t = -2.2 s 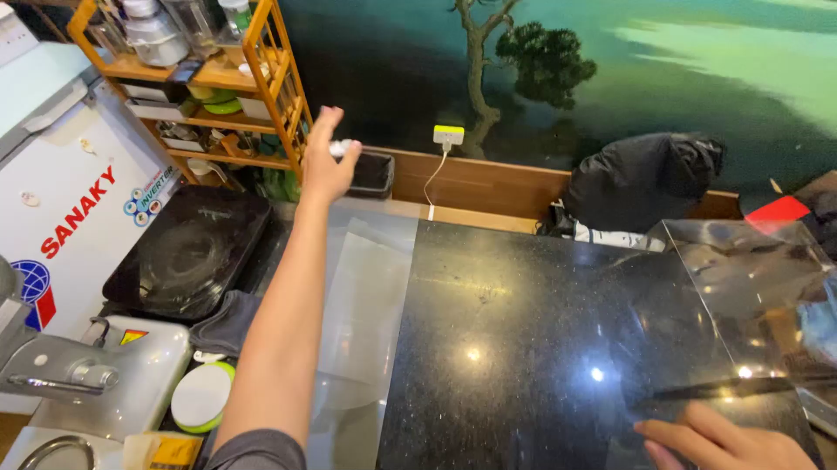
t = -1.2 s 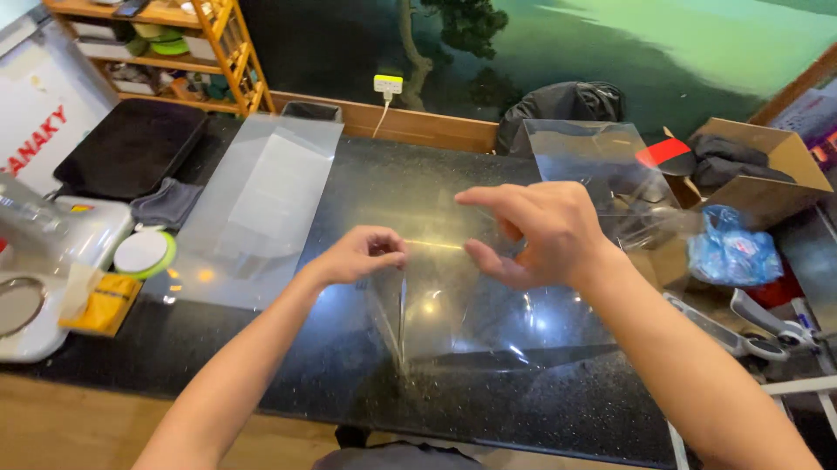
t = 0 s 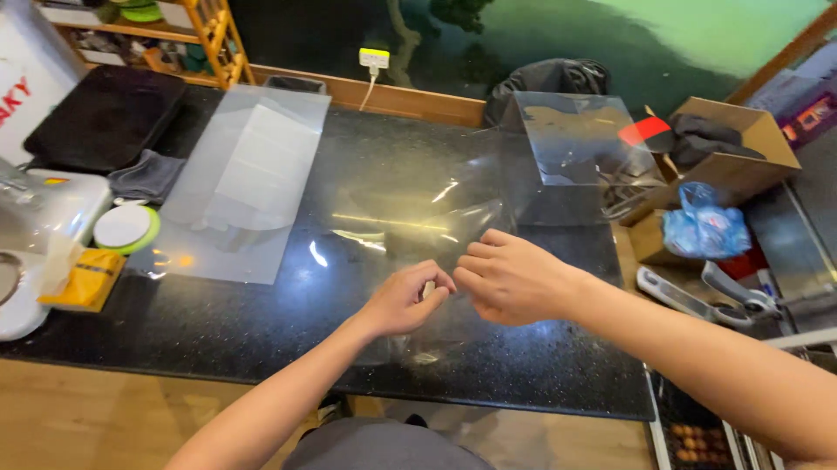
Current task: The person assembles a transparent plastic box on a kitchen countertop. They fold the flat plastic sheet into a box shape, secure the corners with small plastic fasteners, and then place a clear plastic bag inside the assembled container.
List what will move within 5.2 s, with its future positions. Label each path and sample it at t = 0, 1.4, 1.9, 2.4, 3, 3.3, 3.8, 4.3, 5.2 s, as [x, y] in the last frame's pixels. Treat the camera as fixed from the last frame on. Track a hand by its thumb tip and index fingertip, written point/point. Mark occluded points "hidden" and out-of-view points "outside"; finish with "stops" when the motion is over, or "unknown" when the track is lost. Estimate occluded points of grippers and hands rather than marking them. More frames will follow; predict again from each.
clear plastic folding box sheet: [425, 235] [405, 224] [415, 229] [411, 227] [413, 228] [413, 223] [415, 227] stops
left hand: [447, 290]/[450, 292] [464, 269]/[461, 278] [468, 279]/[471, 275] [464, 283]/[465, 279] [471, 285]/[473, 287] [462, 282]/[473, 279] [453, 287]/[453, 289] [451, 283]/[454, 288] [442, 309]/[440, 284]
right hand: [475, 298]/[472, 285] [476, 290]/[479, 279] [482, 284]/[492, 273] [475, 288]/[474, 280] [470, 286]/[473, 290] [460, 295]/[469, 272] [456, 292]/[449, 288] [453, 289]/[450, 292] [473, 340]/[489, 337]

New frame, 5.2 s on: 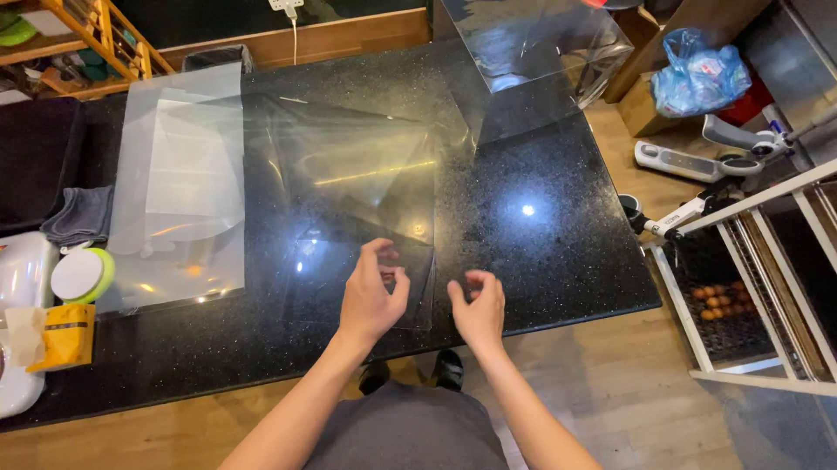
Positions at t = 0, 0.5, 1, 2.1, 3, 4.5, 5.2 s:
clear plastic folding box sheet: [347, 196] [336, 206] [340, 210] [336, 209] [331, 204] [339, 197] [351, 196]
left hand: [399, 272]/[388, 247] [406, 299]/[410, 286] [418, 291]/[423, 287] [421, 304]/[425, 290] [418, 304]/[424, 288] [409, 312]/[409, 289] [406, 305]/[411, 297]
right hand: [451, 286]/[468, 278] [433, 310]/[433, 298] [425, 305]/[425, 301] [424, 307]/[423, 301] [423, 305]/[422, 301] [415, 313]/[415, 307] [413, 307]/[415, 304]

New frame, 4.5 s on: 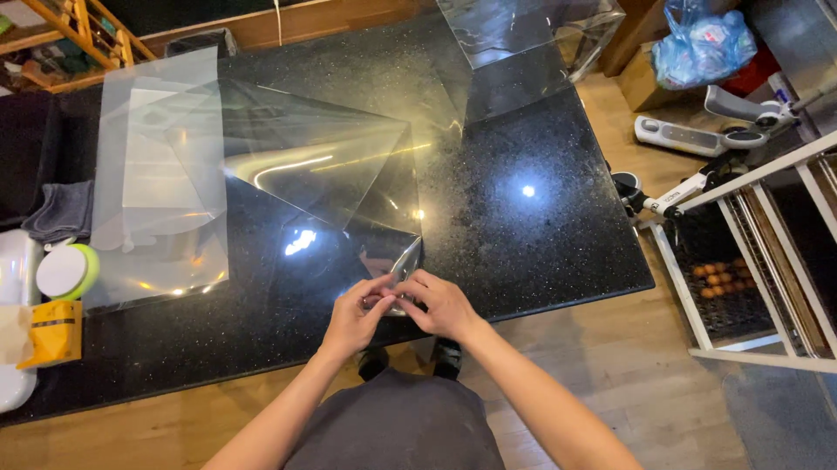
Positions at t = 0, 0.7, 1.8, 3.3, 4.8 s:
clear plastic folding box sheet: [314, 183] [327, 181] [333, 178] [386, 163] [350, 195]
left hand: [392, 298]/[391, 275] [388, 291]/[392, 283] [388, 290]/[389, 290] [260, 158]/[303, 172] [428, 222]/[436, 215]
right hand: [397, 300]/[396, 294] [396, 293]/[398, 290] [392, 285]/[408, 294] [517, 129]/[495, 89] [421, 236]/[422, 231]

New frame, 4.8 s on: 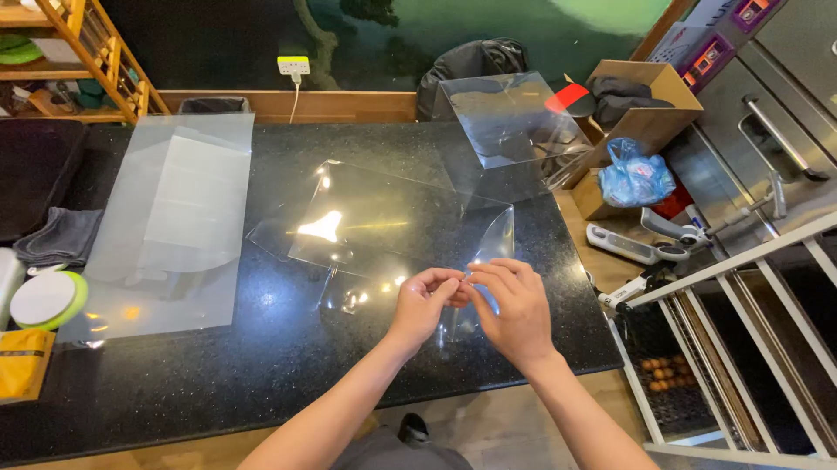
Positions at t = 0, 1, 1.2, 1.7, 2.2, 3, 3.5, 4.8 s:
left hand: [457, 280]/[462, 275] [450, 289]/[460, 270] [449, 289]/[461, 282] [441, 294]/[450, 305] [439, 295]/[449, 306] [440, 299]/[448, 313] [438, 295]/[444, 314] [276, 241]/[279, 236]
right hand: [465, 287]/[468, 281] [452, 293]/[454, 283] [453, 298]/[445, 283] [446, 301]/[452, 289] [446, 300]/[449, 288] [452, 299]/[450, 291] [452, 302]/[454, 286] [350, 255]/[335, 247]

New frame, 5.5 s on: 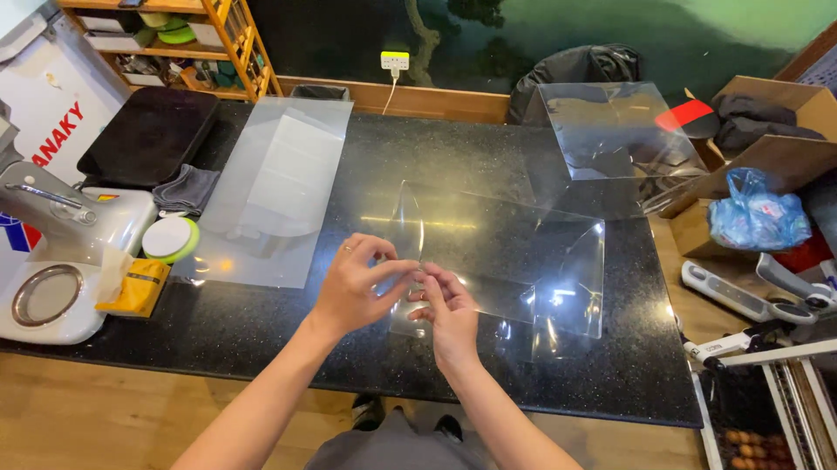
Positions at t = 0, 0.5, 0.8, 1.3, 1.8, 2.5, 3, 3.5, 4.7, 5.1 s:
clear plastic folding box sheet: [497, 268] [499, 268] [508, 266] [494, 257] [485, 262] [485, 258] [485, 259] [485, 263] [468, 267] [473, 263]
left hand: [410, 270]/[414, 270] [421, 280]/[428, 272] [417, 272]/[420, 266] [420, 277]/[425, 270] [417, 279]/[421, 271] [417, 280]/[421, 273] [417, 288]/[425, 278] [424, 302]/[431, 285] [413, 303]/[410, 294] [416, 302]/[414, 288]
right hand: [428, 279]/[426, 266] [432, 274]/[422, 272] [443, 267]/[434, 266] [434, 272]/[426, 269] [421, 278]/[420, 271] [420, 276]/[421, 270] [421, 282]/[421, 269] [422, 295]/[420, 285] [424, 302]/[410, 311] [431, 299]/[415, 305]

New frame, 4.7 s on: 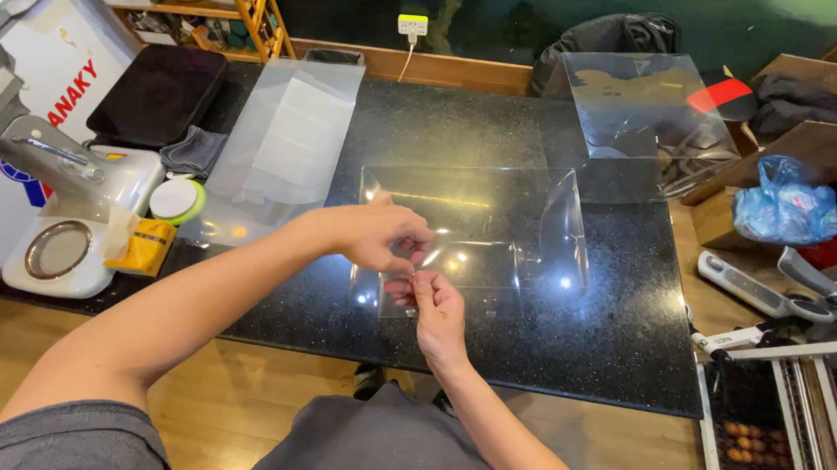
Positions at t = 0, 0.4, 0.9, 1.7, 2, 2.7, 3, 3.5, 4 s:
clear plastic folding box sheet: [468, 239] [474, 236] [468, 226] [470, 226] [464, 231] [461, 209] [445, 229] [439, 246] [442, 240]
left hand: [408, 273]/[406, 264] [412, 272]/[410, 257] [418, 259]/[416, 245] [420, 263]/[417, 230] [376, 231]/[339, 203] [354, 234]/[362, 220] [355, 306]/[354, 271] [362, 238]/[356, 235] [360, 231]/[367, 249]
right hand: [420, 273]/[406, 281] [428, 271]/[412, 275] [432, 264]/[413, 268] [429, 266]/[421, 270] [506, 263]/[492, 287] [570, 237]/[565, 220] [520, 331]/[519, 306] [526, 267]/[526, 266] [527, 262]/[517, 283]

